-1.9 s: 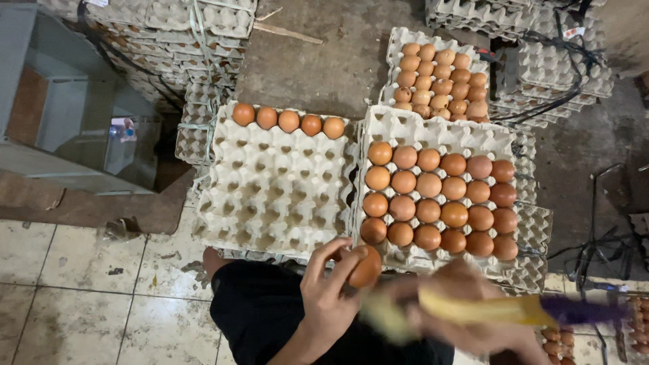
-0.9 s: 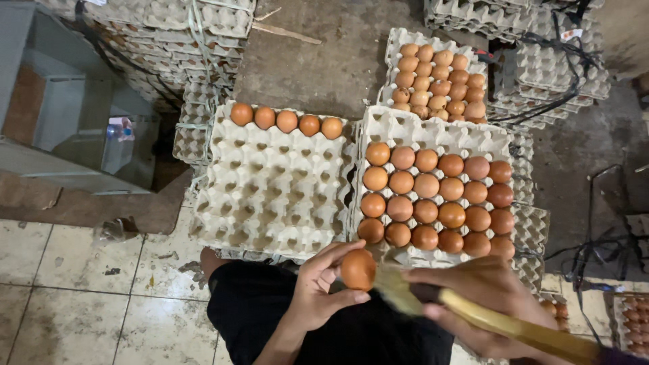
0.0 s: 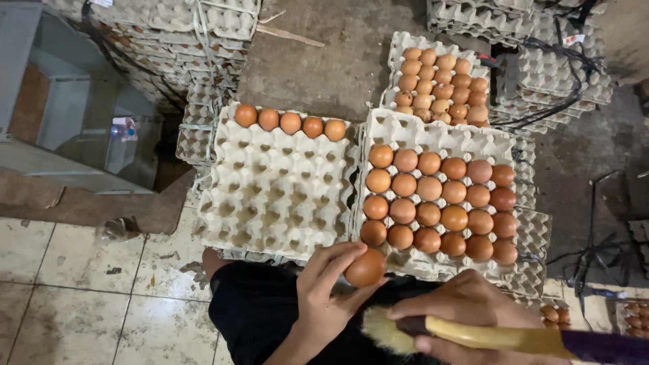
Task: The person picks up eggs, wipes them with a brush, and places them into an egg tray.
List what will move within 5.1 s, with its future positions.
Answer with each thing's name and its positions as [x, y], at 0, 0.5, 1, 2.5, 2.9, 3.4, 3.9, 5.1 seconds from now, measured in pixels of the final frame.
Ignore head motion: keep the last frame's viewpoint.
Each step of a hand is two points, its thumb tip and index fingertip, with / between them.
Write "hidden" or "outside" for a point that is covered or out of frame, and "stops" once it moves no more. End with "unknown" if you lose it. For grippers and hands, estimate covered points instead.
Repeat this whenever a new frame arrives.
yellow brush with purple tip: [487, 338] [494, 296] [489, 309] [456, 307] [486, 294] [427, 300] [489, 306] [418, 326]
brown egg: [365, 267] [361, 270] [361, 268] [348, 253] [347, 263] [348, 254] [349, 259] [359, 257]
left hand: [381, 275]/[361, 248] [375, 294]/[359, 249] [355, 288]/[356, 245] [337, 266]/[351, 230] [331, 277]/[355, 240] [364, 253]/[347, 236] [370, 282]/[351, 229] [366, 254]/[354, 239]
right hand: [415, 317]/[391, 298] [428, 274]/[415, 244] [419, 298]/[401, 275] [402, 306]/[381, 288] [422, 289]/[406, 261] [401, 277]/[393, 263] [440, 304]/[428, 275] [384, 312]/[373, 288]

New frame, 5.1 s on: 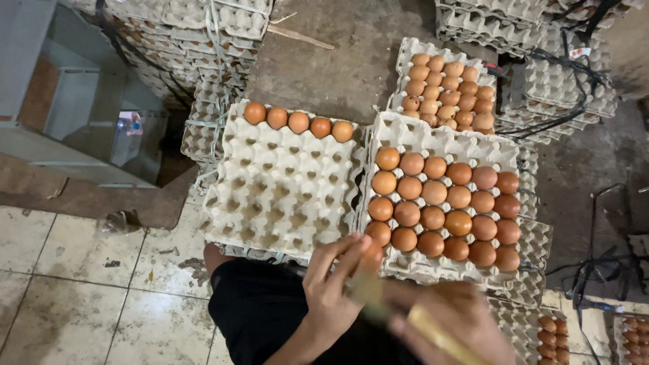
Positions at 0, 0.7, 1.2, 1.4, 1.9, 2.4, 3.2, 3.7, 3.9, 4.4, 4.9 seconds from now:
yellow brush with purple tip: [426, 326] [480, 308] [452, 297] [433, 295] [544, 160] [508, 145] [561, 181] [459, 313] [447, 291] [460, 283] [488, 296]
brown egg: [369, 255] [346, 256] [380, 268] [392, 268] [470, 212] [513, 181] [512, 155] stops
brown egg: [255, 113] [255, 113] [255, 113] [255, 113] [255, 113] [254, 111] [242, 149] [367, 247] [363, 248] [365, 251] [371, 262]
left hand: [373, 255]/[363, 240] [322, 262]/[365, 237] [394, 278]/[374, 257] [395, 285]/[389, 257] [278, 134]/[266, 120] [259, 116]/[247, 95] [233, 142]/[252, 133] [348, 246]/[368, 236] [354, 257]/[362, 236] [372, 269]/[362, 238] [377, 293]/[367, 247]
right hand: [393, 312]/[381, 288] [425, 300]/[411, 272] [403, 280]/[392, 242] [381, 287]/[391, 248] [518, 157]/[533, 170] [493, 153]/[518, 171] [552, 156]/[541, 145] [407, 306]/[403, 278] [410, 274]/[418, 259] [414, 268]/[431, 287] [429, 288]/[432, 276]

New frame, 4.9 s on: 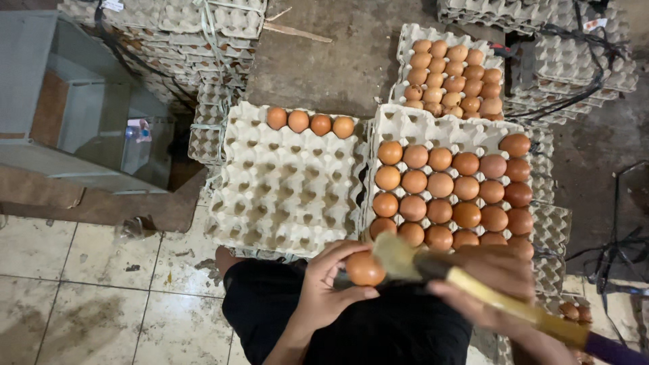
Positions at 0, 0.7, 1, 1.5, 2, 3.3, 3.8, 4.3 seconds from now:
yellow brush with purple tip: [492, 296] [486, 303] [494, 299] [478, 321] [466, 317] [436, 289] [456, 297] [507, 297]
brown egg: [365, 268] [364, 268] [365, 269] [369, 260] [360, 267] [361, 251] [365, 252] [360, 257]
left hand: [380, 294]/[368, 248] [364, 289]/[366, 237] [373, 293]/[366, 249] [376, 267]/[369, 246] [369, 291]/[364, 247] [368, 256]/[356, 234] [367, 257]/[361, 233] [343, 264]/[373, 239]
right hand: [430, 289]/[435, 276] [425, 294]/[427, 278] [429, 285]/[429, 268] [416, 296]/[424, 293] [415, 311]/[424, 311] [402, 276]/[414, 273] [411, 275]/[421, 273] [436, 288]/[461, 302]

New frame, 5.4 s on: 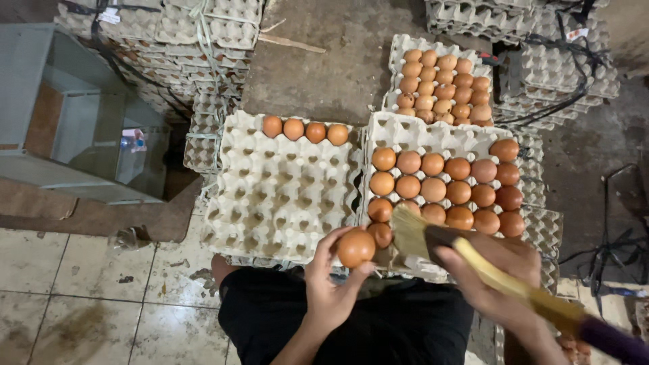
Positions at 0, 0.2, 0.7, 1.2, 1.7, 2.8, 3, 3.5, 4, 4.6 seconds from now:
yellow brush with purple tip: [502, 281] [466, 291] [491, 282] [485, 284] [481, 273] [486, 138] [482, 141] [483, 135] [463, 279] [428, 277]
brown egg: [356, 247] [344, 247] [362, 258] [364, 250] [357, 244] hidden hidden hidden [476, 145] [476, 145]
brown egg: [272, 126] [272, 126] [272, 126] [272, 126] [272, 126] [272, 126] [272, 126] [272, 126] [268, 125] [278, 185]
left hand: [368, 262]/[351, 230] [330, 258]/[362, 230] [352, 272]/[366, 237] [375, 248]/[367, 235] [370, 263]/[352, 221] [322, 257]/[331, 247] [319, 256]/[328, 247] [295, 184]/[295, 176] [276, 125]/[265, 116] [261, 176]/[283, 171]
right hand: [441, 250]/[449, 263] [409, 284]/[426, 294] [432, 277]/[453, 290] [422, 277]/[425, 280] [429, 237]/[422, 211] [477, 148]/[491, 141] [475, 150]/[487, 144] [474, 144]/[481, 134] [465, 262]/[452, 275] [412, 276]/[393, 258]

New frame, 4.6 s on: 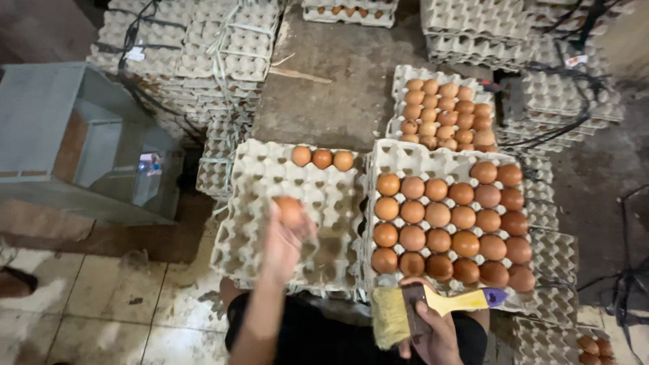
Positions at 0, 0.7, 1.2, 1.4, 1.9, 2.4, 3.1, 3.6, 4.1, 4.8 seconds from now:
yellow brush with purple tip: [436, 306] [465, 314] [463, 321] [467, 317] [466, 332] [462, 327] [461, 320] [472, 331] [494, 325] [486, 331]
brown egg: [289, 212] [362, 291] [359, 291] [361, 291] [360, 283] [360, 288] [357, 298] [361, 298] [369, 309] [366, 294]
left hand: [273, 202]/[294, 198] [348, 280]/[363, 273] [359, 287]/[367, 279] [358, 287]/[367, 280] [366, 293]/[368, 267] [369, 294]/[360, 272] [363, 317]/[362, 273] [354, 306]/[370, 273] [379, 336]/[375, 279] [385, 301]/[367, 276]
right hand: [420, 305]/[401, 285] [406, 303]/[403, 280] [409, 311]/[403, 286] [409, 316]/[401, 298] [404, 322]/[397, 299] [405, 321]/[396, 299] [422, 330]/[400, 305] [417, 339]/[396, 317] [429, 330]/[411, 304] [427, 315]/[414, 291]

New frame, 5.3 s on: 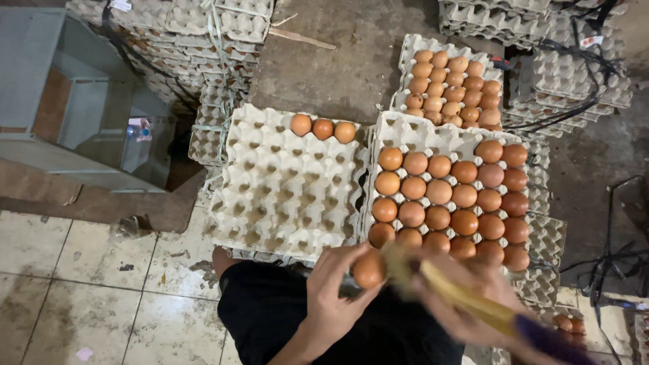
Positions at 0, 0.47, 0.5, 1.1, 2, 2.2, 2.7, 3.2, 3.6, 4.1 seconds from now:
yellow brush with purple tip: [472, 302] [469, 303] [471, 300] [474, 321] [432, 312] [446, 300] [503, 288] [483, 293] [417, 280] [485, 162]
brown egg: [369, 269] [364, 268] [363, 269] [356, 265] [365, 254] [370, 263] [364, 269] [357, 267] [373, 266] hidden
left hand: [386, 276]/[367, 249] [374, 291]/[366, 246] [374, 292]/[367, 246] [352, 279]/[362, 246] [379, 272]/[366, 236] [375, 265]/[367, 245] [381, 295]/[364, 252] [375, 288]/[354, 250] [388, 283]/[373, 251] [362, 252]/[347, 223]
right hand: [421, 281]/[407, 258] [431, 304]/[401, 276] [432, 301]/[406, 272] [415, 306]/[398, 283] [400, 296]/[390, 273] [405, 292]/[400, 271] [441, 286]/[428, 254] [433, 296]/[413, 274] [373, 298]/[379, 246] [461, 169]/[477, 160]

